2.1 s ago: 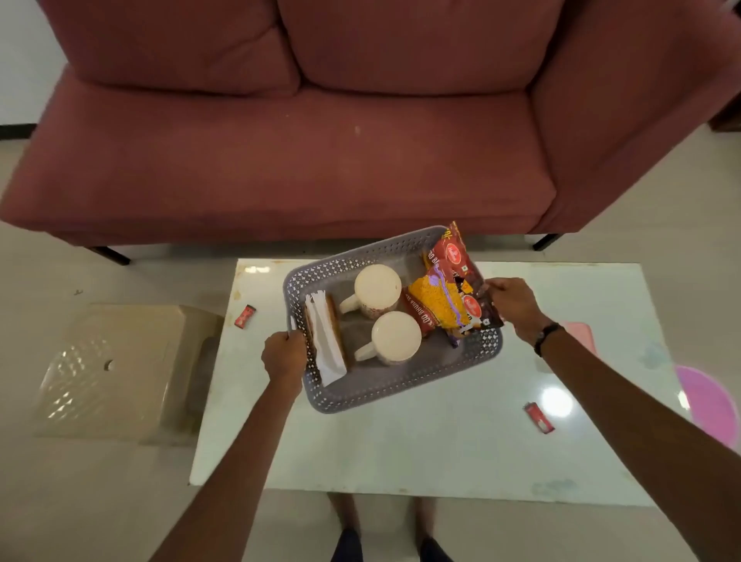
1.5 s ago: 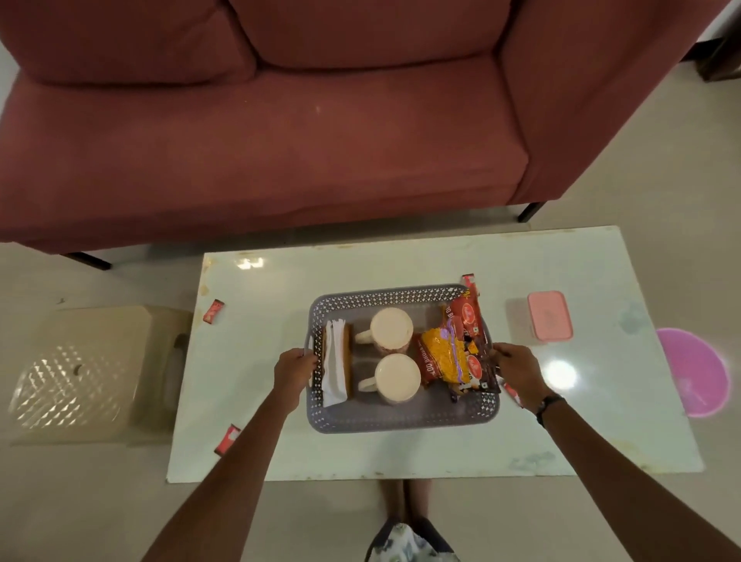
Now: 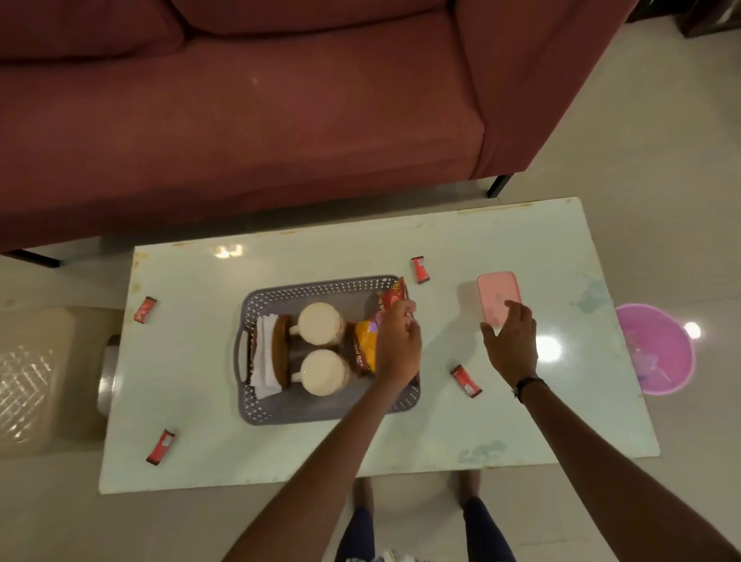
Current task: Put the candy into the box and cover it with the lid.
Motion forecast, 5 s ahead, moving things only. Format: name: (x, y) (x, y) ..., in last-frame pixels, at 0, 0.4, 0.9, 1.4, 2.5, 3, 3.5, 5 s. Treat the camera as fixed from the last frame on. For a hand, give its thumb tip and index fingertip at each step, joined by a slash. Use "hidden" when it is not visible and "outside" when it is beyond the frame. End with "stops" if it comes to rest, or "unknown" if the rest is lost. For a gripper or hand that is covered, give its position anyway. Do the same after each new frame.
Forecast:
small clear plastic box: (498, 301) (498, 295) (497, 328) (495, 321) (465, 322) (475, 324) stops
pink plastic lid: (499, 298) (501, 291) (512, 321) (523, 318) (549, 328) (539, 319) stops
red wrapped candy: (465, 380) (465, 380) (465, 380) (465, 380) (465, 380) (465, 380) (457, 376) (487, 329)
left hand: (411, 320)/(416, 305) (471, 316)/(463, 309) (480, 305)/(489, 318) (472, 303)/(495, 314) (478, 328)/(461, 313) (469, 334)/(461, 324) (442, 380)/(442, 369) (477, 313)/(476, 301)
right hand: (484, 327)/(507, 306) (481, 310)/(518, 282) (496, 327)/(518, 297) (520, 320)/(511, 297) (565, 324)/(540, 322) (559, 331)/(564, 318) (461, 376)/(462, 371) (507, 312)/(503, 308)

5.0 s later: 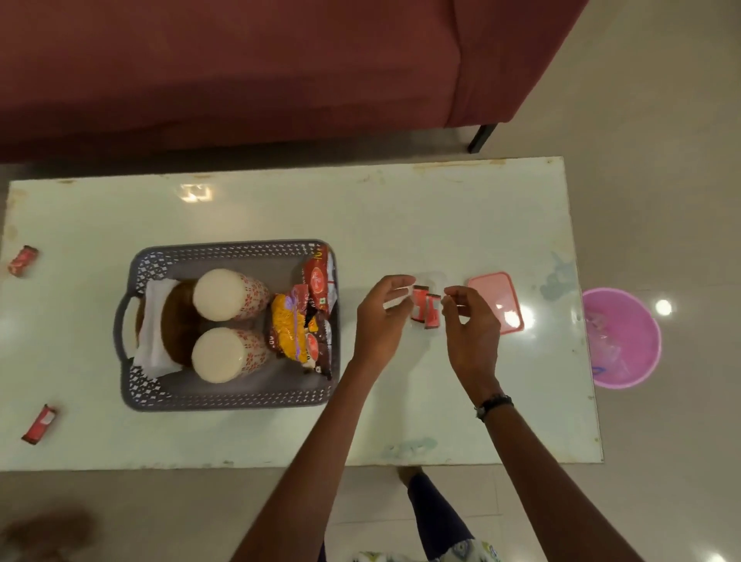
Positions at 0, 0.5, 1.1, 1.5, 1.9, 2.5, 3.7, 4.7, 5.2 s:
pink plastic lid: (496, 302) (496, 302) (496, 302) (496, 302) (496, 302) (496, 302) (491, 298) (436, 299) (427, 309)
red wrapped candy: (39, 424) (39, 424) (32, 399) (58, 384) (48, 381) (223, 287) (418, 311) hidden hidden
red wrapped candy: (22, 261) (22, 261) (22, 261) (25, 262) (101, 269) (268, 284) (435, 294) hidden hidden
left hand: (413, 297)/(413, 281) (104, 388)/(105, 375) (36, 400)/(40, 402) (55, 388)/(60, 388) (44, 386)/(46, 384) (228, 294)/(236, 279) (404, 313)/(397, 289) (418, 312)/(405, 292) (409, 326)/(407, 314)
right hand: (449, 297)/(446, 292) (155, 319)/(150, 316) (34, 344)/(30, 340) (35, 282)/(6, 270) (84, 339)/(84, 342) (257, 281)/(256, 276) (469, 312)/(507, 280) (418, 332)/(434, 321) (457, 315)/(456, 303)

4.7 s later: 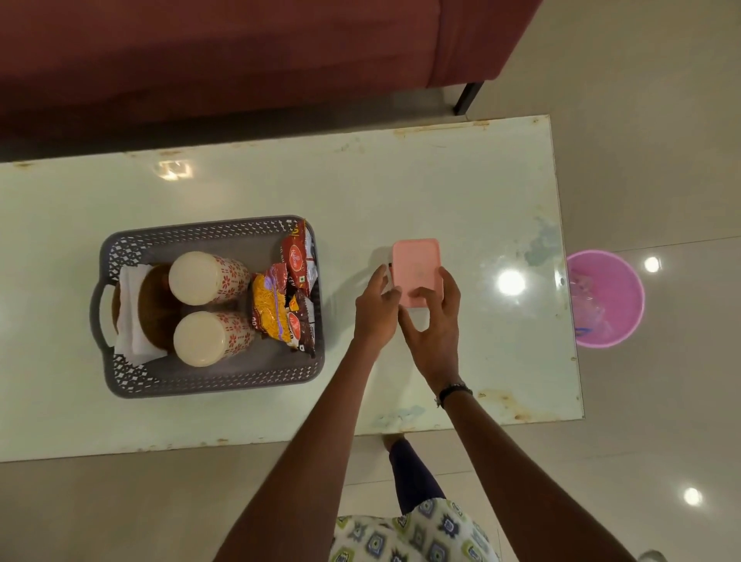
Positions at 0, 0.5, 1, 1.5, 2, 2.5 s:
small clear plastic box: (413, 276) (409, 285) (411, 285) (410, 281) (408, 284) (358, 294)
pink plastic lid: (417, 271) (409, 282) (412, 280) (413, 275) (410, 280) (354, 293)
left hand: (399, 285)/(386, 265) (391, 299)/(389, 287) (391, 281)/(389, 279) (394, 261)/(392, 257) (387, 271)/(386, 255) (393, 348)/(375, 309)
right hand: (400, 305)/(415, 293) (438, 286)/(437, 274) (434, 285)/(436, 282) (430, 251)/(430, 250) (434, 271)/(435, 262) (384, 286)/(382, 264)

